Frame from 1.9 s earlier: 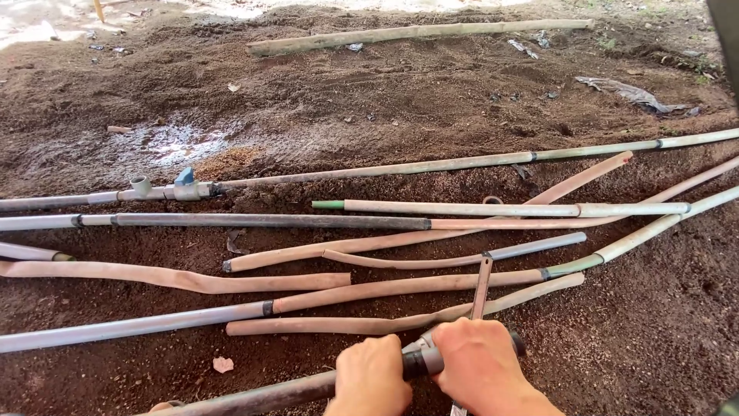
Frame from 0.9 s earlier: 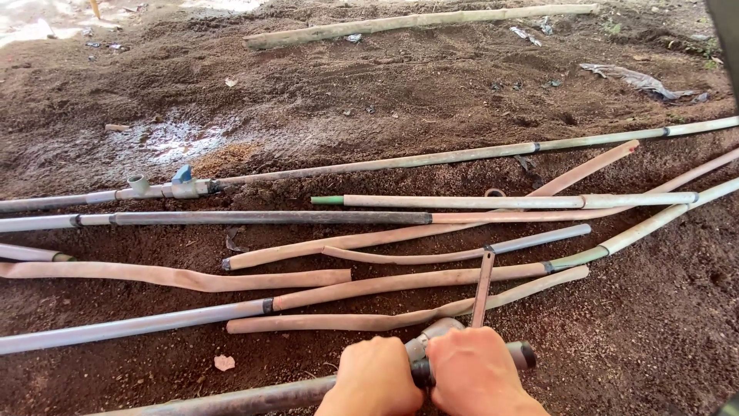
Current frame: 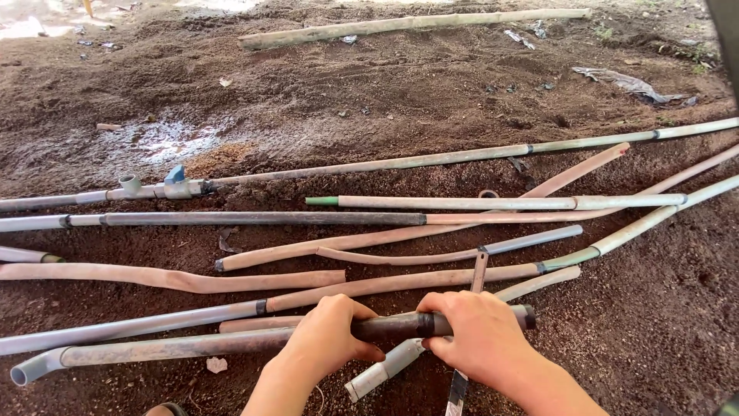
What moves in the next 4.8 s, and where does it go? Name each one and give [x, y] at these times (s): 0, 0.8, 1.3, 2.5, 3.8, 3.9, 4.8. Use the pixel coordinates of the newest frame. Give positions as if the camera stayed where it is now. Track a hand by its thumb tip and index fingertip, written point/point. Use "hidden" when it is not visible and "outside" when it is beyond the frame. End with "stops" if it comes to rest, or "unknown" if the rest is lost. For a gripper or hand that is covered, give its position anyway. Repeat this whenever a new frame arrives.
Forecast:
long grey pipe with elbow end: [225, 343] [225, 354] [216, 366] outside outside outside [255, 396]
short grey pipe piece with black ends: [483, 320] [489, 323] [479, 287] [464, 369] [458, 356] [458, 353] [410, 276]
left hand: [380, 361]/[377, 341] [387, 352]/[380, 344] [382, 343]/[366, 311] [408, 408]/[399, 397] [396, 402]/[385, 398] [395, 397]/[381, 400] [373, 326]/[353, 326]
right hand: [428, 342]/[421, 321] [430, 348]/[433, 326] [439, 314]/[460, 274] [437, 393]/[440, 390] [435, 370]/[433, 369] [438, 362]/[429, 365] [457, 398]/[473, 389]

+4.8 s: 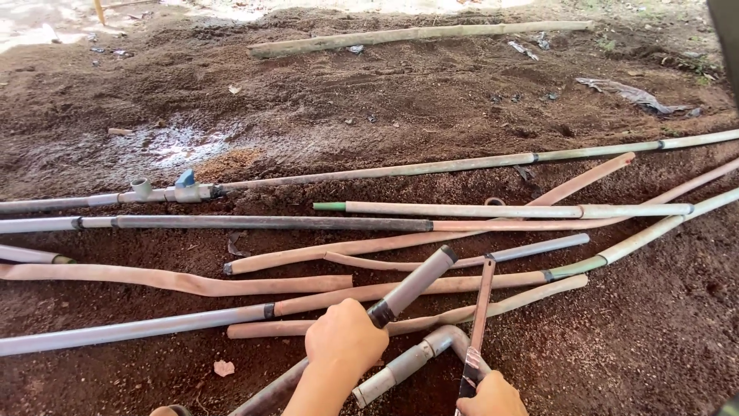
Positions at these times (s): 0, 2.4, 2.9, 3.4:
long grey pipe with elbow end: [263, 399] [264, 396] [268, 392] [282, 401]
short grey pipe piece with black ends: [418, 281] [428, 294] [426, 294] [448, 307]
hacksaw blade with taped handle: [476, 341] hidden hidden [416, 326]
left hand: [380, 330]/[361, 330] [384, 346]/[375, 346] [387, 344]/[376, 338] [399, 355]/[395, 351]

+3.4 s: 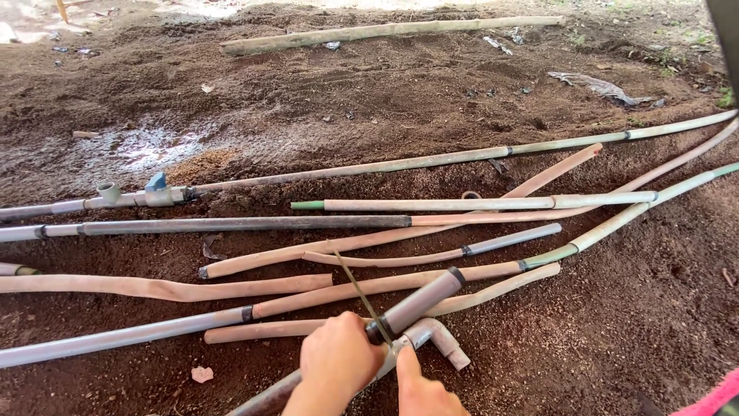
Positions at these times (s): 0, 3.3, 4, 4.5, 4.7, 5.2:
long grey pipe with elbow end: [256, 404] [281, 393] [214, 381] [187, 402] [185, 399] [187, 395]
short grey pipe piece with black ends: [423, 300] [445, 308] [414, 278] [400, 288] [397, 281] [395, 277]
hacksaw blade with taped handle: [379, 322] [390, 309] [384, 320] [378, 332] stops
left hand: [375, 351]/[372, 347] [384, 352]/[392, 342] [374, 323]/[362, 311] [358, 335]/[345, 326] [353, 325]/[342, 318] [353, 321]/[340, 315]
right hand: [409, 397]/[406, 352] [409, 372]/[422, 366] [431, 413]/[414, 370] outside/[419, 408] outside/[422, 405] outside/[430, 412]

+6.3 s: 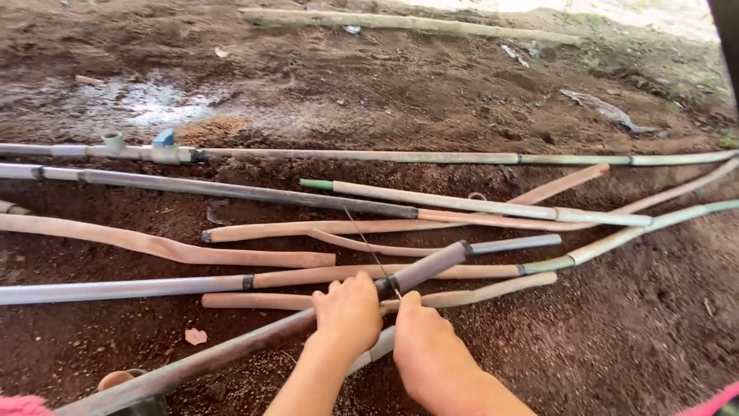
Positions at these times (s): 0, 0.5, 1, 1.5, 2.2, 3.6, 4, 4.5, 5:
long grey pipe with elbow end: [208, 359] [212, 358] [198, 365] [191, 378] [182, 396] [215, 400] [190, 387] [180, 387] [188, 381]
short grey pipe piece with black ends: [431, 266] [421, 258] [392, 260] [389, 256] [414, 265] [460, 360] [447, 352] [440, 349] [433, 330]
hacksaw blade with taped handle: [385, 273] [383, 270] [377, 303] [386, 317] [454, 322] [468, 320] stops
left hand: [370, 306]/[367, 296] [367, 300]/[358, 288] [347, 307]/[359, 290] [347, 305]/[357, 301] [365, 313]/[364, 307] [389, 375]/[375, 363] [388, 363]/[378, 370] [368, 356]/[366, 362] [370, 348]/[364, 342]
right hand: [421, 332]/[408, 327] [418, 337]/[405, 322] [413, 372]/[403, 352] [405, 413]/[417, 380] [436, 318]/[446, 326] [440, 361]/[442, 357] [419, 350]/[425, 362] [408, 358]/[391, 352] [427, 344]/[406, 332]

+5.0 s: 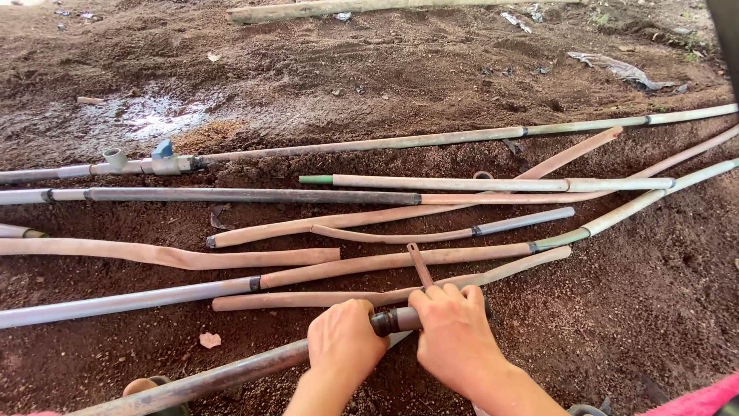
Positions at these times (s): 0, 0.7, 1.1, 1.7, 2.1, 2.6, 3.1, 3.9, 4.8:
long grey pipe with elbow end: [202, 382] [212, 388] [236, 398] [193, 393] [178, 379] [197, 394] [184, 346] [184, 381] [210, 371]
short grey pipe piece with black ends: [441, 314] [462, 322] [473, 327] [455, 332] [464, 357] [484, 368] [476, 325] [474, 295] [503, 305]
short orange hose piece: hidden hidden hidden hidden hidden hidden hidden [375, 305] [416, 261]
left hand: [379, 337]/[373, 332] [418, 372]/[384, 342] [408, 366]/[391, 351] [387, 355]/[378, 362] [367, 340]/[369, 354] [380, 347]/[384, 355] [378, 333]/[370, 341] [358, 323]/[345, 328] [394, 269]/[374, 292]
right hand: [437, 329]/[415, 319] [444, 337]/[436, 342] [451, 342]/[440, 335] [423, 346]/[424, 342] [424, 360]/[424, 351] [435, 361]/[441, 355] [423, 335]/[435, 341] [434, 307]/[443, 316] [416, 252]/[417, 257]

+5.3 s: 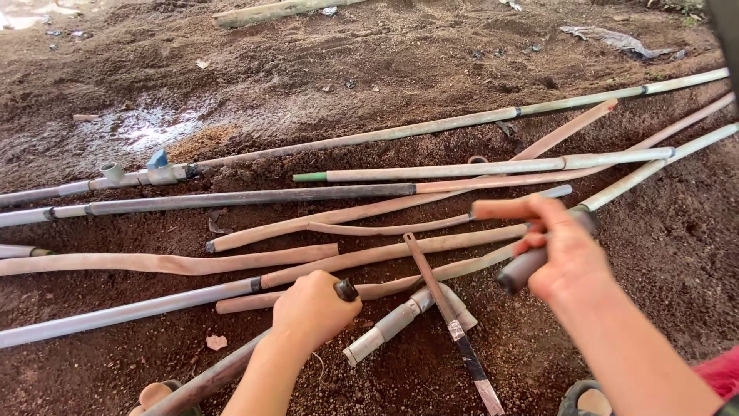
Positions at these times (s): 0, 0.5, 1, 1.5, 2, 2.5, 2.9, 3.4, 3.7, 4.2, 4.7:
long grey pipe with elbow end: [202, 386] [201, 391] [198, 386] [204, 389] [211, 381] [210, 373] [213, 378] [209, 373] [211, 368] [215, 375] [220, 375]
short grey pipe piece with black ends: [543, 254] [524, 283] [427, 275] [442, 268] [439, 272] [494, 300] stops
short orange hose piece: [506, 209] [477, 266] [507, 272] stops
left hand: [352, 305]/[345, 325] [368, 298]/[360, 320] [372, 290]/[366, 277] [400, 291]/[379, 260] [399, 251]/[398, 265] [368, 227]/[384, 249] [380, 237]/[392, 261] [347, 218]/[371, 244] [343, 224]/[361, 243] [354, 230]/[373, 256] [364, 228]/[385, 253]
right hand: [516, 196]/[529, 212] [490, 260]/[509, 262] [418, 298]/[411, 262] [420, 273]/[435, 255] [419, 252]/[423, 236] [425, 241]/[414, 276] [403, 261]/[407, 282] [398, 248]/[404, 272] [401, 241]/[399, 273] [383, 263]/[389, 260] [400, 250]/[407, 250]

